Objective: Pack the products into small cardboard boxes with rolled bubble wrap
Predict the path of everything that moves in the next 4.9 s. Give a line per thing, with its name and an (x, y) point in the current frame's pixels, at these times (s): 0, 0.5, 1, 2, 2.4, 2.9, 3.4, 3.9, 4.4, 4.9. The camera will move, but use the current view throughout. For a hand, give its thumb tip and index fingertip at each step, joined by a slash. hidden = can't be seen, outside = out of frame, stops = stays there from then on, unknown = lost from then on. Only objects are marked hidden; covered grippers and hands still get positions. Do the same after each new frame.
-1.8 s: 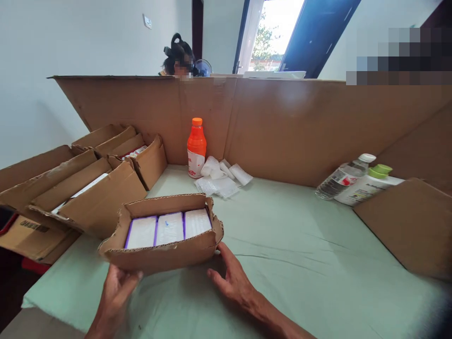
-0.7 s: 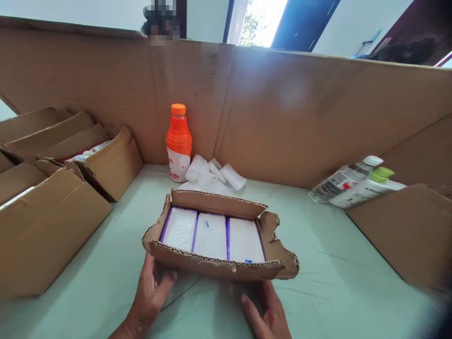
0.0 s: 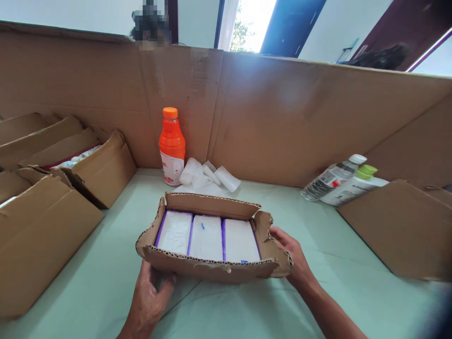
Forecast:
cardboard box of purple-edged tissue packs: (210, 240) (211, 241) (201, 241) (205, 230) (203, 245) stops
wide bubble wrap sheet: (227, 179) (230, 176) (279, 243) (287, 264) (287, 264) outside outside outside outside outside
left hand: (171, 270)/(161, 246) (171, 269)/(163, 254) (171, 271)/(160, 248) (165, 261)/(160, 255) (162, 262)/(156, 242) outside/(184, 334) outside outside/(169, 338) outside outside
right hand: (263, 232)/(257, 228) (238, 177)/(238, 180) (306, 271)/(294, 260) (239, 261)/(239, 247) (291, 309)/(276, 274) outside outside/(253, 316) outside outside outside

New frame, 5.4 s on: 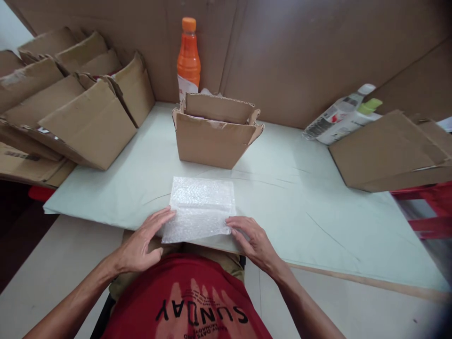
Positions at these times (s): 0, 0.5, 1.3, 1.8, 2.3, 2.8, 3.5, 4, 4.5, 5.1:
wide bubble wrap sheet: (201, 209) (206, 215) (205, 208) (206, 210) (206, 211) (204, 203) (224, 104) (224, 118) (227, 115) (217, 118)
left hand: (159, 243)/(178, 214) (176, 213)/(178, 209) (180, 207)/(185, 203) (176, 205)/(176, 206) (180, 209)/(181, 201) (178, 211)/(180, 212) (204, 97)/(199, 107) (208, 110)/(193, 124) (211, 101)/(198, 118) (192, 136)/(187, 130)
right hand: (234, 230)/(226, 228) (237, 223)/(237, 211) (230, 215)/(228, 207) (233, 210)/(232, 207) (230, 222)/(222, 216) (228, 216)/(221, 214) (255, 111)/(248, 116) (254, 119)/(242, 117) unknown

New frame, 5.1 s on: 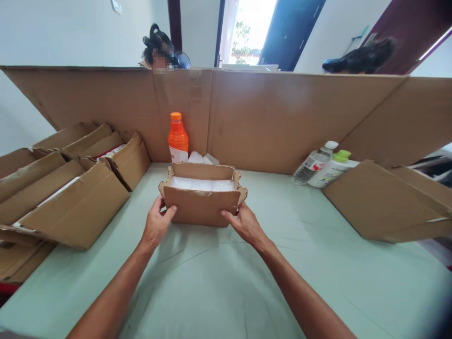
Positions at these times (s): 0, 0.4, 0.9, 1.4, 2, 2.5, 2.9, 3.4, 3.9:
cardboard box of purple-edged tissue packs: (203, 197) (269, 249) (296, 258) outside (426, 277) stops
wide bubble wrap sheet: (203, 185) (262, 237) (284, 242) hidden hidden hidden hidden hidden hidden
cardboard box holding a white carton: (71, 205) (71, 205) (71, 205) (71, 205) (71, 205) (71, 205) (71, 205) (67, 211) (127, 273)
left hand: (179, 206)/(175, 197) (216, 244)/(215, 228) (235, 253)/(224, 228) (235, 278)/(234, 265) (227, 289)/(232, 279) (184, 250)/(185, 238) (184, 251)/(186, 238) (70, 197)/(65, 171) (85, 296)/(111, 267)
right hand: (226, 211)/(228, 201) (301, 296)/(313, 263) (319, 305)/(351, 260) outside outside (266, 274)/(258, 255) (265, 274)/(257, 253) (261, 271)/(257, 250) (261, 271)/(257, 250)

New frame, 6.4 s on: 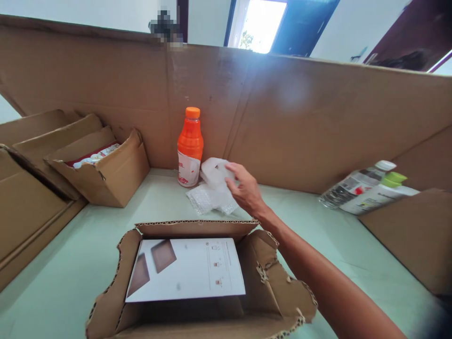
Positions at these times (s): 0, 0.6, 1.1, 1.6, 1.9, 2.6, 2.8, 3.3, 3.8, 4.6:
cardboard box holding a white carton: (198, 282) (168, 269) (166, 266) (175, 268) (181, 275) (226, 252) stops
narrow bubble wrap strip: (218, 176) (299, 306) (297, 301) (326, 311) (326, 311) (326, 311) (320, 306) hidden outside outside
left hand: (147, 228)/(147, 218) (154, 318)/(143, 281) (152, 318)/(139, 283) (152, 319)/(138, 287) (153, 319)/(139, 292) (166, 326)/(154, 278) outside outside outside/(257, 331) outside
right hand: (226, 178)/(220, 166) (320, 317)/(307, 297) (296, 284)/(291, 273) (320, 228)/(315, 217) outside/(243, 297) outside/(289, 328) outside/(280, 328) outside outside outside

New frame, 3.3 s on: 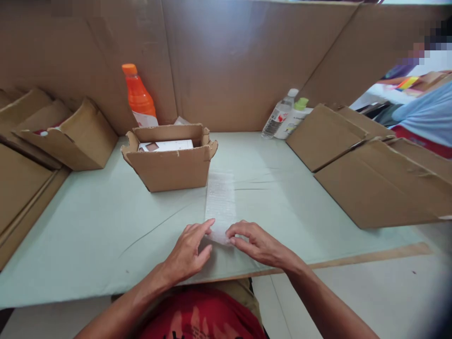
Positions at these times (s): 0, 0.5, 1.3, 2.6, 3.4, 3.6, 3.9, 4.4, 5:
narrow bubble wrap strip: (220, 207) (220, 206) (220, 216) (217, 227) (201, 235) (203, 234) (205, 235) (204, 224) (200, 131)
left hand: (206, 244)/(215, 220) (206, 224)/(205, 202) (206, 234)/(212, 217) (204, 233)/(206, 217) (202, 242)/(186, 212) (201, 244)/(192, 212) (201, 248)/(197, 218) (196, 234)/(204, 208) (184, 207)/(190, 198)
right hand: (230, 237)/(225, 244) (231, 247)/(222, 236) (234, 244)/(227, 236) (226, 246)/(221, 236) (215, 250)/(211, 236) (212, 252)/(214, 219) (212, 238)/(210, 227) (217, 223)/(215, 215) (209, 124)/(214, 123)

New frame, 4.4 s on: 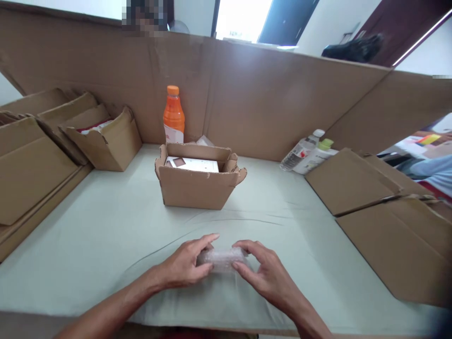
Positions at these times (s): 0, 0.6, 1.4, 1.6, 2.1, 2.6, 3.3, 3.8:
cardboard box holding a white carton: (198, 178) (198, 178) (198, 178) (198, 178) (198, 180) (263, 220) (336, 203) (352, 187)
narrow bubble wrap strip: (222, 258) (232, 159) (221, 167) (221, 167) (224, 166) (290, 223) (343, 209) (351, 191)
left hand: (208, 266)/(219, 236) (198, 231)/(204, 221) (199, 232)/(208, 225) (197, 229)/(204, 225) (166, 194)/(157, 176) (209, 229)/(206, 211) (278, 205)/(261, 185) (302, 203)/(296, 188)
right hand: (236, 259)/(233, 250) (240, 153)/(244, 152) (230, 159)/(229, 161) (256, 171)/(255, 171) (217, 194)/(223, 183) (277, 256)/(285, 253) (316, 228)/(346, 216) (317, 220)/(328, 212)

